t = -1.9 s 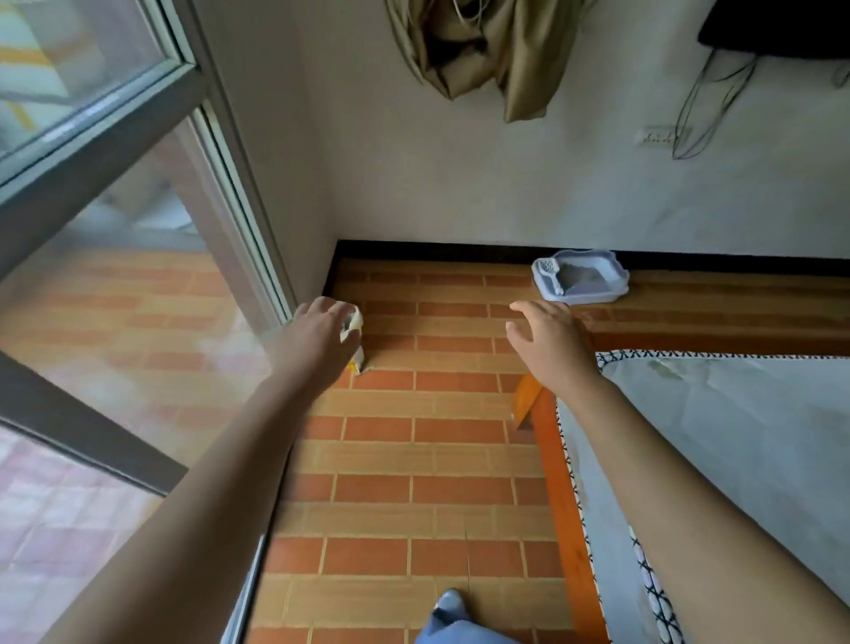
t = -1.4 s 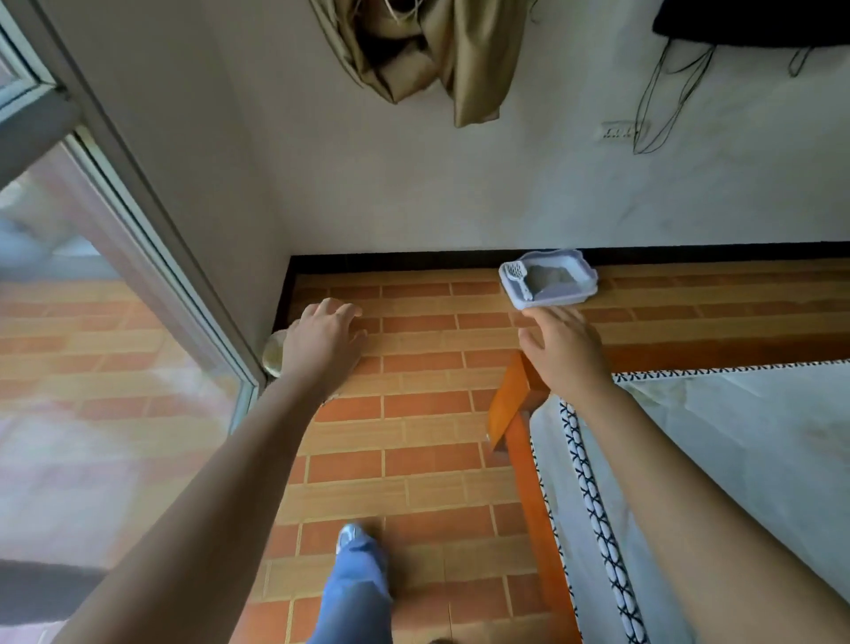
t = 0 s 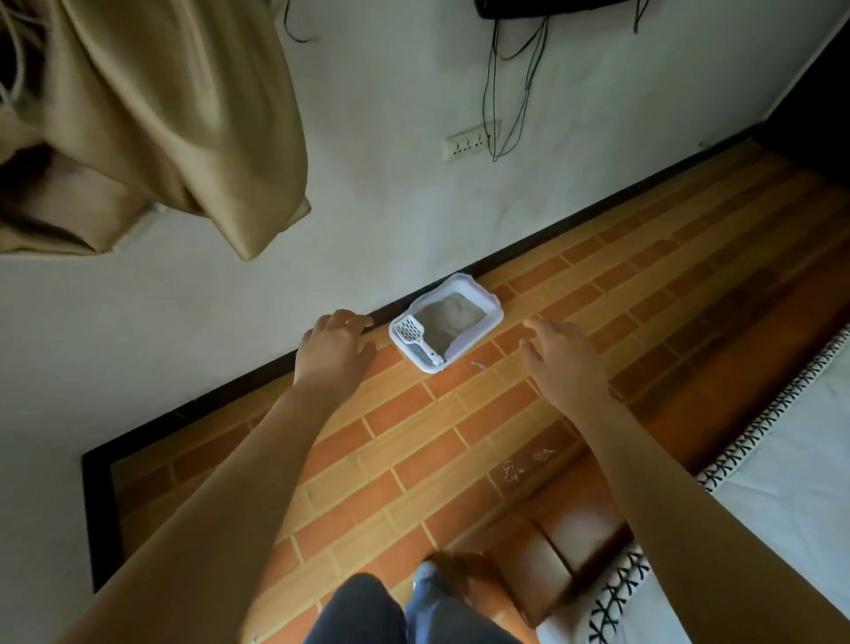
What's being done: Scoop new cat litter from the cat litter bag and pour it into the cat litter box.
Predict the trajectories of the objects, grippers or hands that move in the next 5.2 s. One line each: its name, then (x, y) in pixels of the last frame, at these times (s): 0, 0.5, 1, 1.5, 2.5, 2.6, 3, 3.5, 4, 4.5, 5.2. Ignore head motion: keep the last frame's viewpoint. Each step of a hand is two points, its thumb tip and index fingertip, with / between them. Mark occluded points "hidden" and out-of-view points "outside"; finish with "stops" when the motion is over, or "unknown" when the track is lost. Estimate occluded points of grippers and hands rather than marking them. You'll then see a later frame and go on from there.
white and yellow cat litter bag: outside outside outside outside outside outside outside outside outside outside (177, 622)
white paper cup: hidden hidden hidden hidden hidden hidden outside outside outside outside (181, 608)
left hand: (369, 337)/(368, 316) (379, 262)/(378, 247) (364, 242)/(361, 231) (347, 255)/(332, 250) (144, 565)/(114, 580) (131, 591)/(103, 607) (144, 623)/outside outside outside outside (189, 638)/(182, 633)
right hand: (523, 337)/(526, 313) (493, 257)/(500, 246) (454, 218)/(456, 208) (418, 207)/(406, 203) (188, 401)/(166, 406) (169, 416)/(148, 421) (142, 444)/(121, 451) (150, 508)/(137, 513) (165, 592)/(159, 590) (151, 626)/(153, 616) (182, 576)/(179, 580)

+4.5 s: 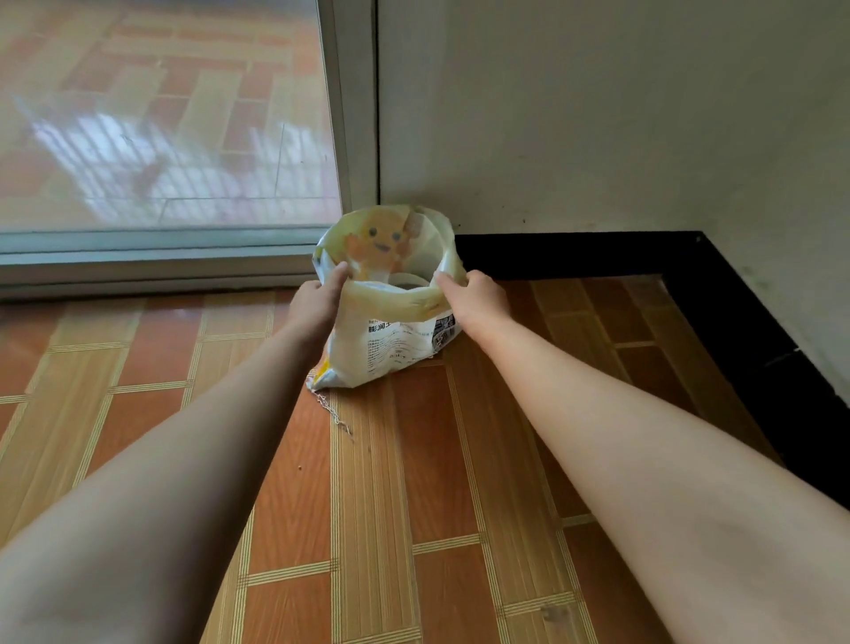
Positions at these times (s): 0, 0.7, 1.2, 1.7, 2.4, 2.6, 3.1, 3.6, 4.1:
white and yellow cat litter bag: (386, 295) (431, 315) (745, 511) outside outside outside outside outside outside
white paper cup: (408, 281) (446, 321) (727, 505) outside outside outside stops
left hand: (345, 263)/(345, 285) (390, 321)/(406, 310) (678, 491)/(704, 477) outside outside outside outside outside outside
right hand: (442, 268)/(455, 280) (503, 322)/(496, 320) outside/(824, 527) outside outside outside outside outside outside

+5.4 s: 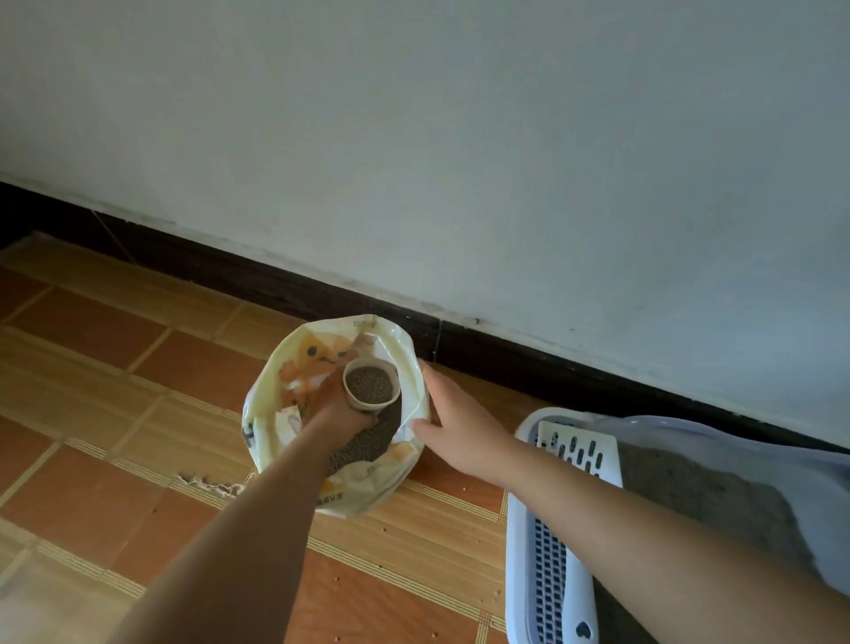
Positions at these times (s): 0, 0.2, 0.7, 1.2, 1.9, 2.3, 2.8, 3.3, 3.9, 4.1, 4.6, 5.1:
white paper cup: (371, 386) (375, 398) (374, 408) (367, 401) (372, 364) (521, 352) (653, 432) (737, 475) (718, 518) (711, 529) (708, 542) (719, 544)
left hand: (383, 425)/(355, 368) (395, 437)/(374, 379) (393, 445)/(374, 393) (384, 438)/(371, 391) (398, 412)/(372, 342) (538, 405)/(519, 320) (647, 491)/(646, 401) (745, 541)/(713, 441) (692, 553)/(709, 469) (683, 554)/(717, 478) (672, 542)/(724, 490) (675, 524)/(753, 501)
right hand: (406, 415)/(404, 352) (404, 414)/(400, 352) (412, 417)/(410, 354) (418, 415)/(412, 350) (448, 388)/(448, 343) (617, 418)/(617, 371) (736, 594)/(724, 555) (741, 609)/(727, 602) (788, 635)/(778, 637) (789, 635)/(776, 632) (786, 634)/(769, 623) (788, 635)/(769, 620)

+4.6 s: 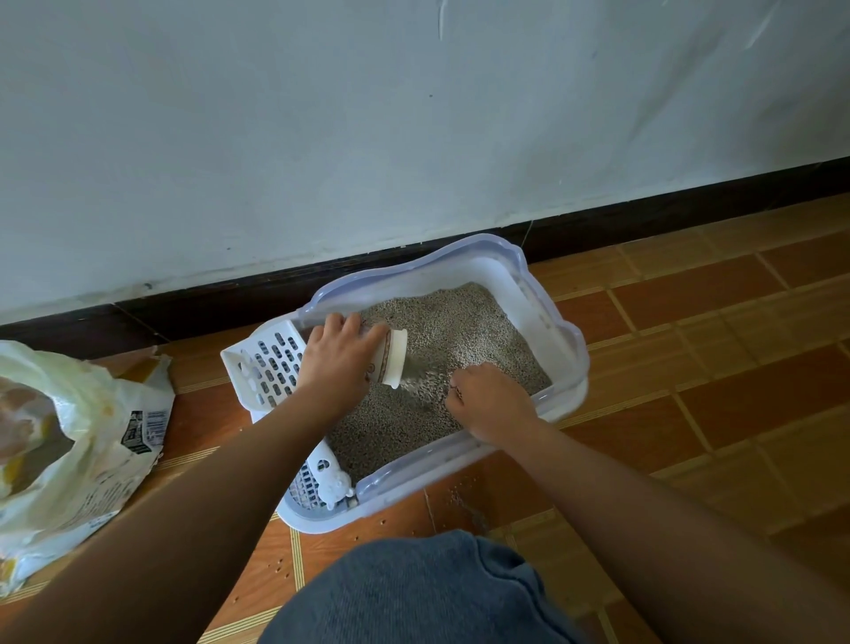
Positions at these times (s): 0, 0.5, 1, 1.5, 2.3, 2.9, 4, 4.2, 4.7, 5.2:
white paper cup: (384, 356) (383, 353) (375, 341) (338, 296) outside (47, 439) (57, 425) (55, 435) stops
left hand: (369, 370)/(386, 312) (360, 357)/(399, 309) (352, 348)/(382, 294) (348, 328)/(314, 270) outside (74, 458)/outside (58, 429)/(56, 414) (68, 460)/(69, 449) (61, 522)/(38, 474) (121, 530)/(75, 494)
right hand: (451, 382)/(455, 379) (451, 381)/(455, 378) (450, 383)/(454, 379) (438, 383)/(442, 392) (235, 401)/(216, 360) (246, 422)/(237, 385) (245, 416)/(241, 387) (244, 413)/(246, 391) (263, 433)/(250, 394) (267, 411)/(252, 376)

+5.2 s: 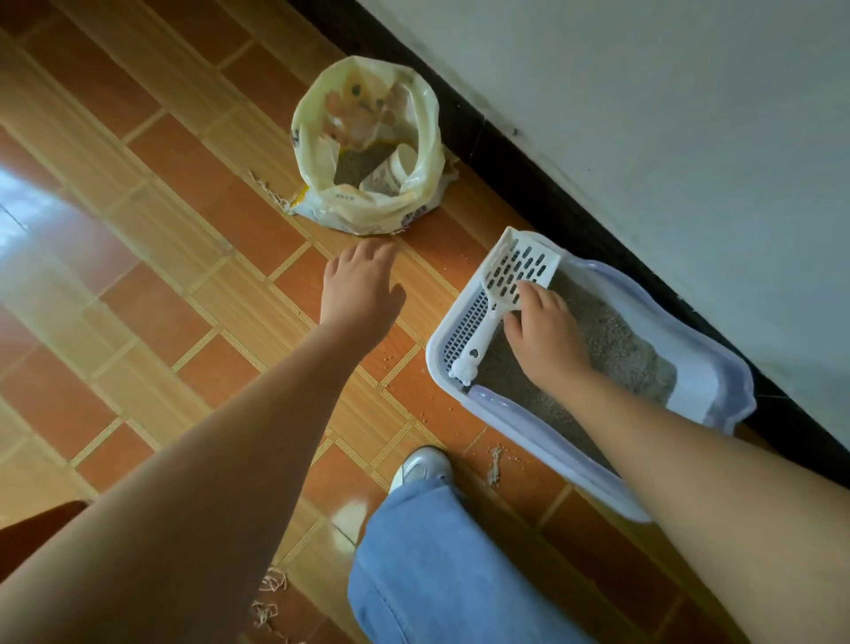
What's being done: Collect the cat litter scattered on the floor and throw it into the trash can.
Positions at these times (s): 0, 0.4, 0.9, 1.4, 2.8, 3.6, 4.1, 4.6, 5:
left hand: (397, 281)/(396, 236) (413, 426)/(406, 393) (450, 461)/(438, 423) (455, 462)/(433, 418) (442, 452)/(432, 420) (415, 433)/(402, 403) (418, 378)/(406, 349) (467, 430)/(463, 403) (457, 445)/(446, 410)
right hand: (507, 309)/(518, 276) (511, 448)/(508, 447) (492, 467)/(487, 428) (489, 472)/(490, 434) (482, 479)/(492, 427) (477, 466)/(486, 421) (489, 460)/(492, 420) (501, 468)/(500, 428) (511, 478)/(509, 435)

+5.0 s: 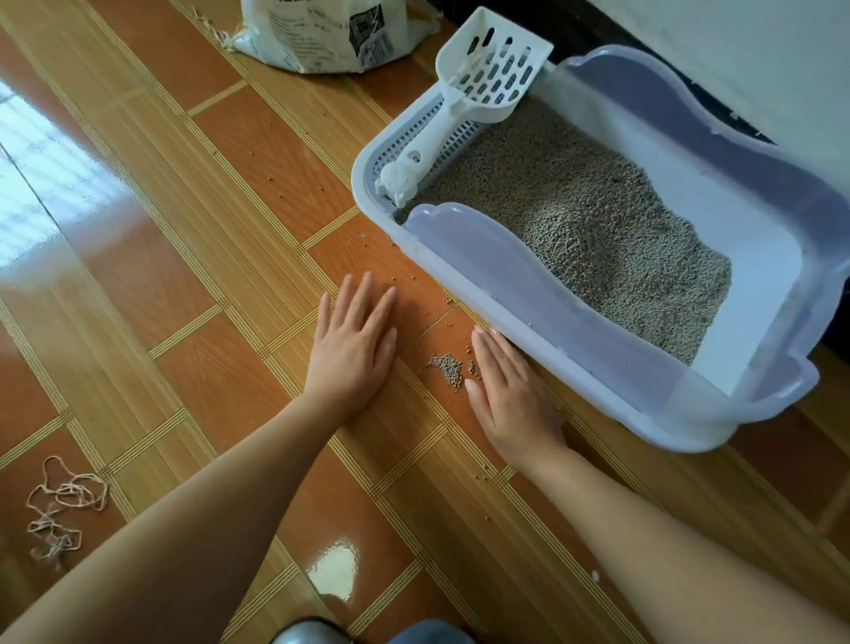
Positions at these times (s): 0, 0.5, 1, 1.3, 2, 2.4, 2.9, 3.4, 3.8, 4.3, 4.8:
small bunch of loose gray litter pellets: (448, 369) (454, 370) (448, 369) (445, 368) (445, 368) (445, 368) (441, 367) (435, 363) (431, 353) (437, 361) (443, 369)
left hand: (393, 327)/(388, 288) (444, 364)/(445, 317) (461, 362)/(466, 318) (429, 376)/(428, 332) (382, 362)/(368, 317) (370, 355)/(365, 313) (358, 352)/(359, 313) (359, 353)/(359, 315) (358, 353)/(359, 316) (357, 352)/(360, 314) (362, 347)/(359, 314)
right hand: (465, 373)/(474, 330) (480, 377)/(484, 342) (462, 396)/(485, 332) (452, 397)/(476, 338) (446, 401)/(474, 339) (445, 400)/(472, 338) (440, 380)/(466, 359) (420, 363)/(463, 352) (417, 345)/(451, 348) (436, 346)/(438, 344) (472, 354)/(481, 373)

